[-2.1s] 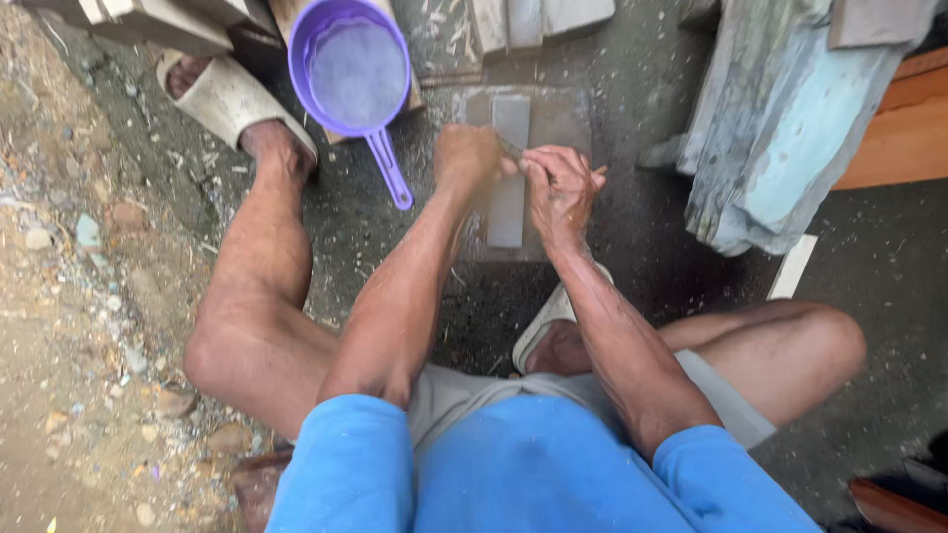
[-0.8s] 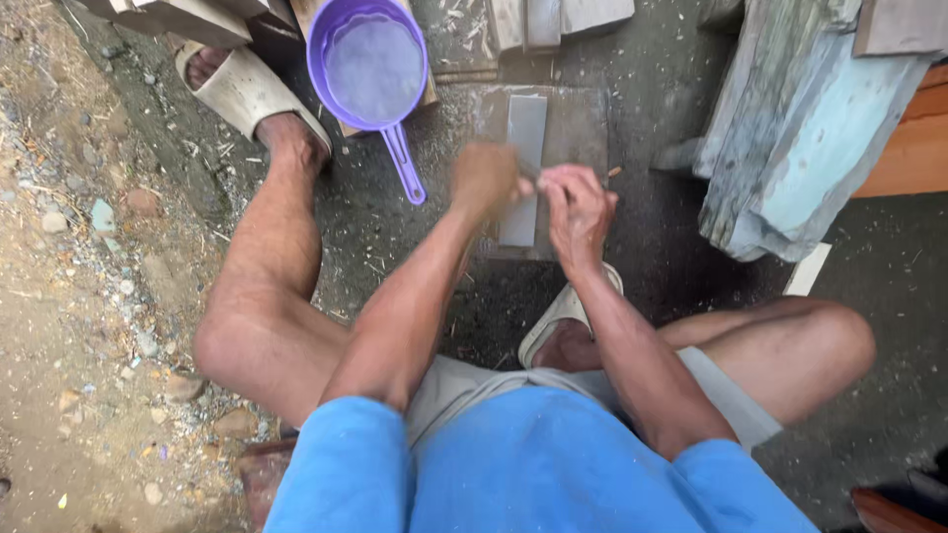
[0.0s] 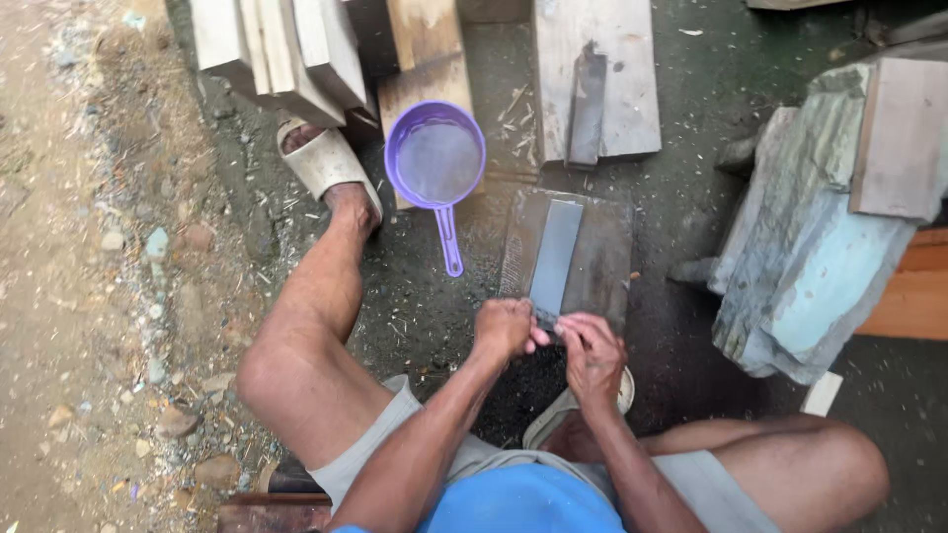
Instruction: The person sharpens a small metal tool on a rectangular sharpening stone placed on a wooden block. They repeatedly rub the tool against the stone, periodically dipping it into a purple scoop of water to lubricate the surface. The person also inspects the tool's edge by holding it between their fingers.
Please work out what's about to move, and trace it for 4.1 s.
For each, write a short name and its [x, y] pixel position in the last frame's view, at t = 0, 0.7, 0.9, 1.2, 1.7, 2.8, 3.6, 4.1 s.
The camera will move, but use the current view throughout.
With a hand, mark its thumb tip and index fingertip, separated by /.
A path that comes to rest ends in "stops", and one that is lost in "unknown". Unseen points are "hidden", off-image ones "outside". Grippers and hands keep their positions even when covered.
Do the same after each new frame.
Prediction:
small slotted metal blade: [547, 321] [567, 232] [552, 325] [556, 237] [571, 179] [462, 160] [525, 193] [575, 220]
left hand: [535, 289]/[529, 297] [547, 226]/[554, 251] [537, 278]/[537, 298] [543, 228]/[550, 252] [556, 171]/[564, 192] [465, 163]/[463, 144] [462, 153]/[464, 149] [568, 226]/[575, 211]
right hand: [570, 310]/[564, 309] [582, 258]/[578, 255] [573, 318]/[567, 315] [571, 246]/[568, 240] [589, 203]/[595, 188] [594, 292]/[582, 277] [549, 332]/[560, 290] [585, 292]/[582, 270]

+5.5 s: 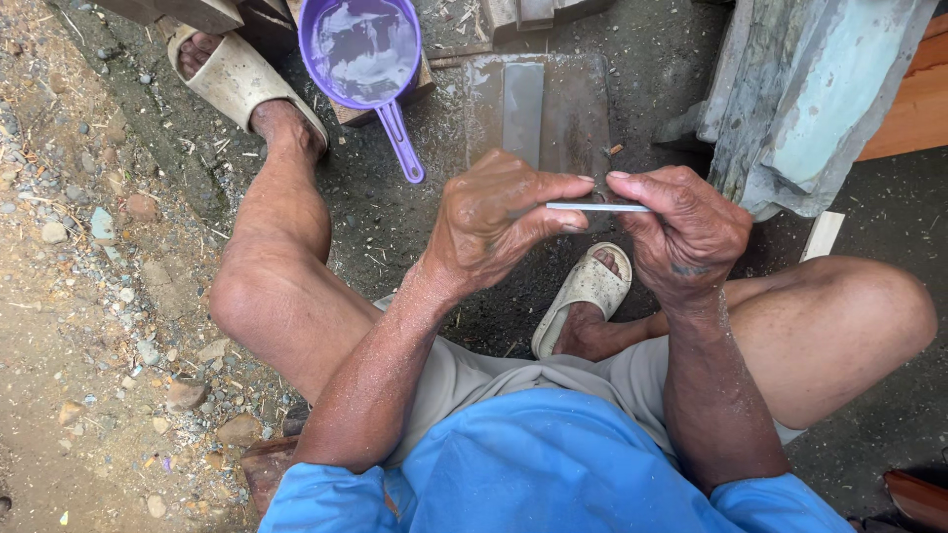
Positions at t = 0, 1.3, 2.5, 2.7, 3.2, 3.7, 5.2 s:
small slotted metal blade: [597, 207] [613, 182] [574, 167] [568, 186] [532, 210] [530, 233] [531, 203]
left hand: [579, 231]/[585, 183] [183, 201]/[154, 190] [559, 175]/[561, 138] [548, 183]/[561, 166] [508, 200]/[516, 218] [508, 178]/[509, 193] [519, 180]/[508, 178]
right hand: [606, 201]/[622, 177] [624, 182]/[628, 166] [612, 178]/[596, 208] [600, 200]/[593, 216] [557, 225]/[556, 245] [543, 207]/[543, 220] [550, 193]/[549, 210]

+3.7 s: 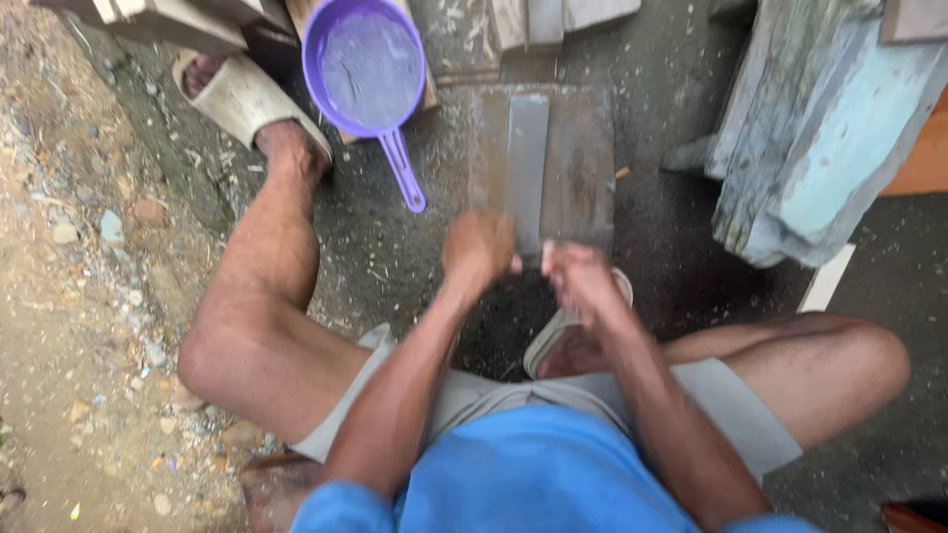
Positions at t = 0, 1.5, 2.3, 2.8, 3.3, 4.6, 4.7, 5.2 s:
small slotted metal blade: [530, 258] [532, 226] [529, 254] [528, 241] [529, 229] [532, 247] [532, 206] [531, 229]
left hand: [509, 203]/[510, 216] [520, 204]/[510, 200] [510, 199]/[507, 210] [509, 203]/[508, 221] [506, 194]/[506, 204] [514, 203]/[507, 215] [518, 197]/[509, 191] [516, 210]/[508, 230]
right hand: [544, 232]/[543, 245] [551, 217]/[550, 233] [550, 233]/[546, 237] [541, 222]/[541, 239] [546, 222]/[545, 233] [543, 234]/[543, 254] [547, 204]/[544, 217] [552, 258]/[553, 243]

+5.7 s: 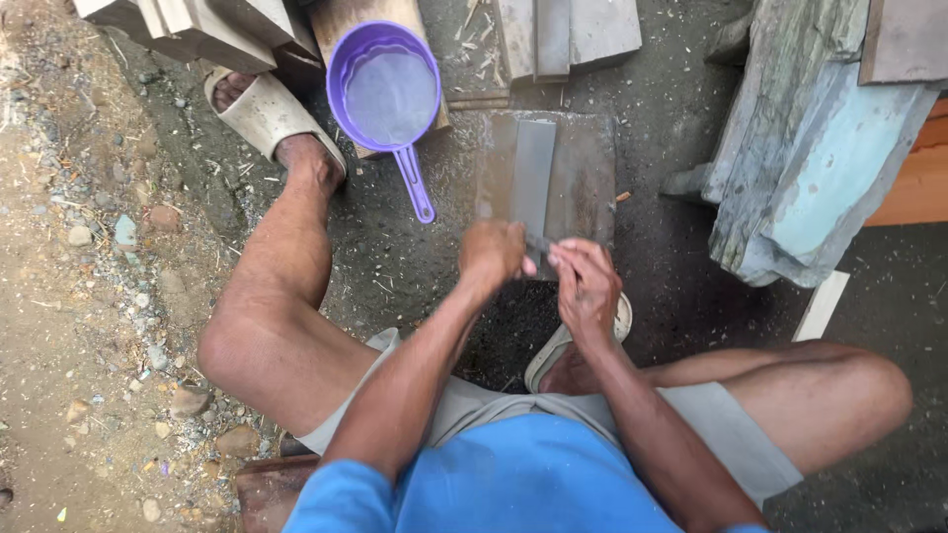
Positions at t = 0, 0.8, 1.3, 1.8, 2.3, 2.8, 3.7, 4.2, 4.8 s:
small slotted metal blade: [539, 244] [532, 246] [525, 253] [534, 241] [532, 192] [528, 151] [538, 160] [529, 113] [584, 224]
left hand: [518, 204]/[479, 175] [516, 207]/[512, 224] [505, 216]/[510, 235] [526, 224]/[515, 223] [519, 208]/[508, 204] [512, 173]/[505, 183] [526, 188]/[515, 179] [523, 120]/[523, 137] [581, 243]/[605, 186]
right hand: [563, 237]/[554, 234] [555, 230]/[548, 229] [545, 235]/[539, 234] [551, 240]/[549, 240] [551, 201]/[545, 201] [551, 185]/[544, 186] [554, 194]/[553, 187] [550, 136]/[550, 133] [623, 238]/[595, 257]

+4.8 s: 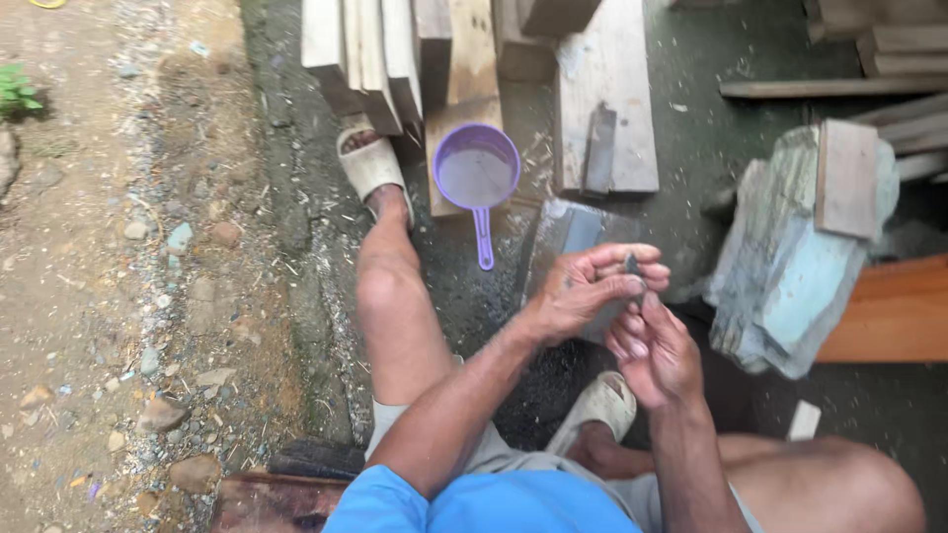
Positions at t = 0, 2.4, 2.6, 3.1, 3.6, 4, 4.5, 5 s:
small slotted metal blade: [634, 277] [569, 298] [571, 291] [663, 294] [638, 311] [631, 314] [633, 317] [645, 315]
rectangular blue-grey sharpening stone: [578, 244] [578, 244] [578, 244] [578, 244] [566, 267] [558, 268] [578, 268] [578, 268]
left hand: [637, 280]/[656, 248] [245, 292]/[219, 284] [208, 232]/[200, 219] [579, 290]/[544, 241] [567, 312]/[554, 285] [567, 310]/[541, 281] [586, 284]/[551, 249] [438, 210]/[440, 202]
right hand: [658, 298]/[635, 309] [596, 304]/[593, 309] [593, 297]/[592, 297] [683, 315]/[683, 317] [656, 329]/[656, 330] [651, 331]/[651, 332] [652, 335]/[654, 335] [667, 334]/[668, 333]

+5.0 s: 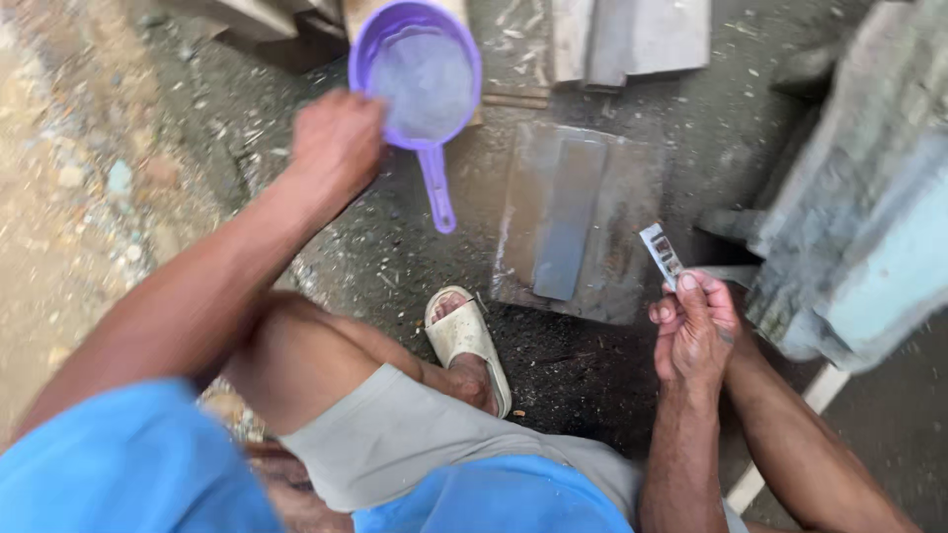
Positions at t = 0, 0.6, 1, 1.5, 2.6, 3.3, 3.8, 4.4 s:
small slotted metal blade: [664, 255] [609, 220] [574, 228] [564, 268] [584, 180] [568, 177] [570, 177] [567, 228]
left hand: [374, 134]/[375, 120] [480, 112]/[493, 107] [581, 212]/[586, 184] [552, 230]/[520, 183] [568, 163]/[513, 113] [474, 170]/[462, 136] [226, 298]/[204, 274] [555, 219]/[530, 190]
right hand: [690, 283]/[692, 279] [625, 250]/[627, 242] [589, 238]/[588, 233] [581, 276]/[578, 281] [598, 206]/[597, 213] [592, 183]/[602, 187] [597, 177]/[602, 181] [584, 244]/[594, 252]

